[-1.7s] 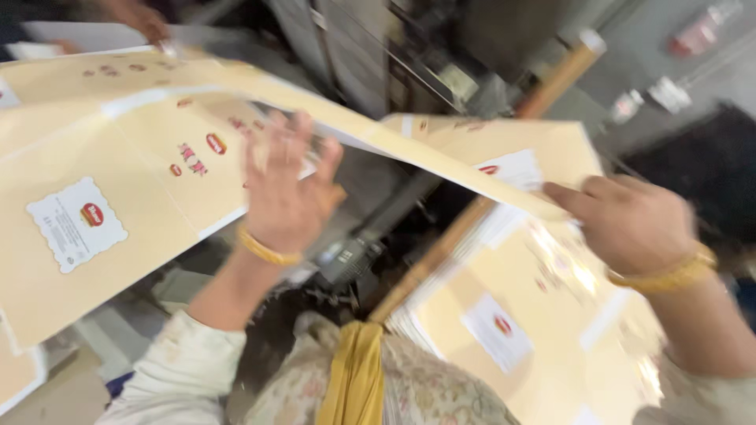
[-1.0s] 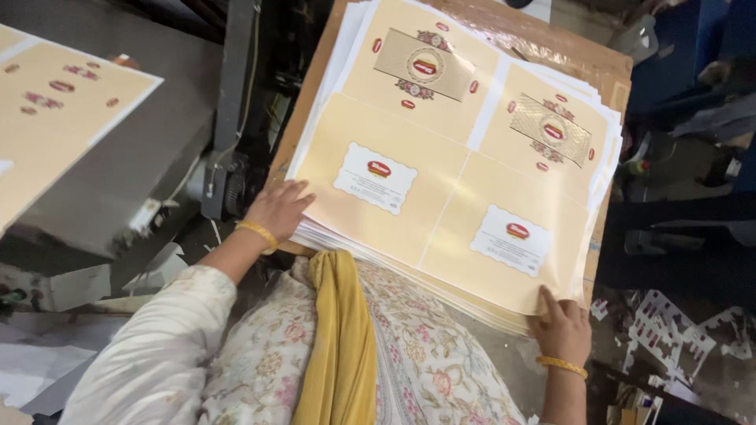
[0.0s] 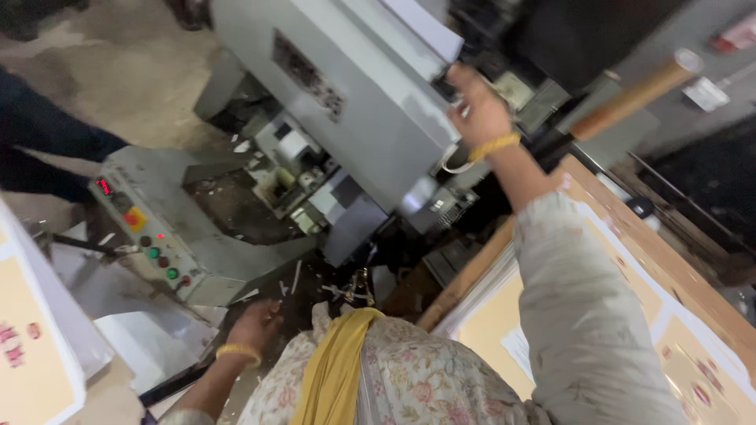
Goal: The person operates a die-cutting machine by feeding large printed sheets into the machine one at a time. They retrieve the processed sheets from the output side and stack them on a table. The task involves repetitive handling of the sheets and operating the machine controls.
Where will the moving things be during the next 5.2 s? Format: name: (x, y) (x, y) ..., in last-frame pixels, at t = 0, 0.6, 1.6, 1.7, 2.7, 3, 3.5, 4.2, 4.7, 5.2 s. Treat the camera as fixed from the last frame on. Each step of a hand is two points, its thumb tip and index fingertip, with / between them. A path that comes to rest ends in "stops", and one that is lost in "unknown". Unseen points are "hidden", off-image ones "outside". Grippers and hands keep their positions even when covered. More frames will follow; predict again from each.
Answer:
cream printed carton sheet: (423, 24) (349, 11) (662, 266) (621, 272) (490, 274) (490, 274) (490, 274) (490, 274) hidden hidden
cream printed carton sheet: hidden (372, 122) (372, 122) (372, 122) outside outside (355, 22) (572, 185) (546, 248) (549, 272)
cream printed carton sheet: hidden hidden hidden hidden hidden hidden (81, 171) (81, 171) (81, 171) (203, 82)
left hand: (280, 320)/(277, 304) (278, 342)/(276, 329) (465, 239)/(470, 237) (444, 243)/(452, 243) (335, 261)/(336, 246) (267, 321)/(265, 312) (279, 278)/(278, 266) (385, 139)/(405, 134) (396, 248)/(414, 221) (392, 254)/(402, 223)
right hand: (450, 111)/(454, 73) (382, 49)/(396, 37) outside outside (467, 162)/(468, 133) (395, 5)/outside (393, 28)/(403, 22) (729, 357)/(709, 316) (595, 415)/(591, 388) (547, 283)/(546, 251)

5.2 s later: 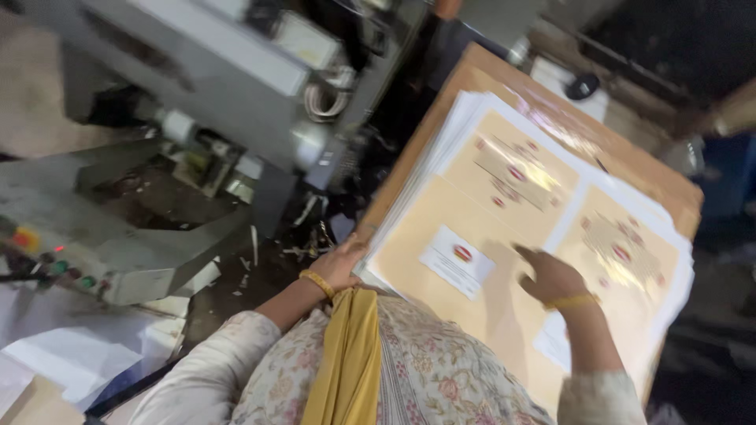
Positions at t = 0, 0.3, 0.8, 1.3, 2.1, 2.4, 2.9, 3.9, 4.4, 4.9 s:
cream printed carton sheet: (96, 167) (147, 96) outside outside (554, 159) (529, 189) (456, 161) stops
cream printed carton sheet: hidden hidden (200, 40) (200, 40) (200, 40) (200, 40) (212, 12) outside outside (547, 93)
left hand: (361, 283)/(367, 247) (280, 286)/(279, 267) (276, 335)/(268, 324) (285, 218)/(277, 184) (379, 210)/(379, 206) (373, 230)/(378, 218) (341, 301)/(342, 297) (377, 217)/(389, 210) (282, 76)/(206, 19) (370, 129)/(375, 126)
right hand: (523, 279)/(517, 244) (386, 112)/(366, 77) (299, 14)/outside (340, 42)/(343, 32) (598, 352)/(600, 314) (549, 377)/(565, 338) (449, 167)/(442, 143) outside outside (623, 299)/(612, 287)

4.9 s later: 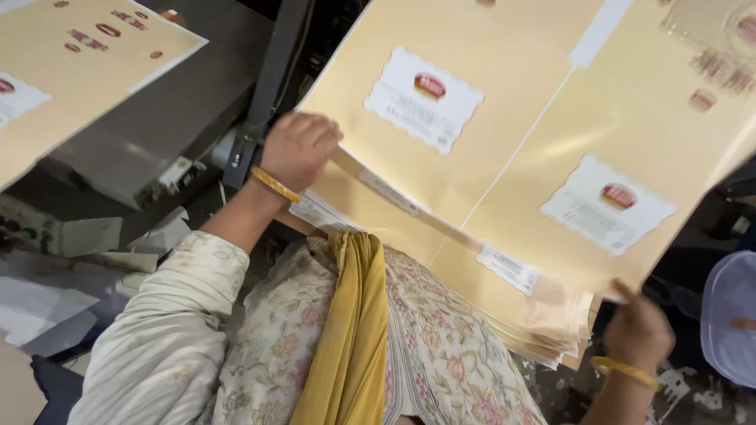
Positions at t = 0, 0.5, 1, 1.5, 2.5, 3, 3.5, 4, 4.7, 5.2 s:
cream printed carton sheet: (555, 94) (518, 155) (495, 160) (495, 160) (495, 160) hidden hidden hidden hidden hidden
cream printed carton sheet: (65, 71) (81, 5) outside outside (566, 143) (553, 158) (530, 176) (529, 167) stops
cream printed carton sheet: hidden hidden hidden outside outside hidden hidden hidden (145, 20) (501, 150)
left hand: (330, 141)/(336, 136) (333, 200)/(335, 180) (363, 232)/(365, 218) (247, 279)/(249, 266) (386, 154)/(394, 151) (378, 209)/(395, 188) (384, 239)/(398, 206) (304, 270)/(305, 248) (200, 219)/(177, 182) (305, 141)/(310, 137)
right hand: (631, 301)/(619, 288) (562, 325)/(566, 309) (383, 123)/(374, 91) outside (703, 279)/(691, 251) (596, 293)/(599, 279) (584, 317)/(586, 317) outside (274, 45)/(275, 35) unknown

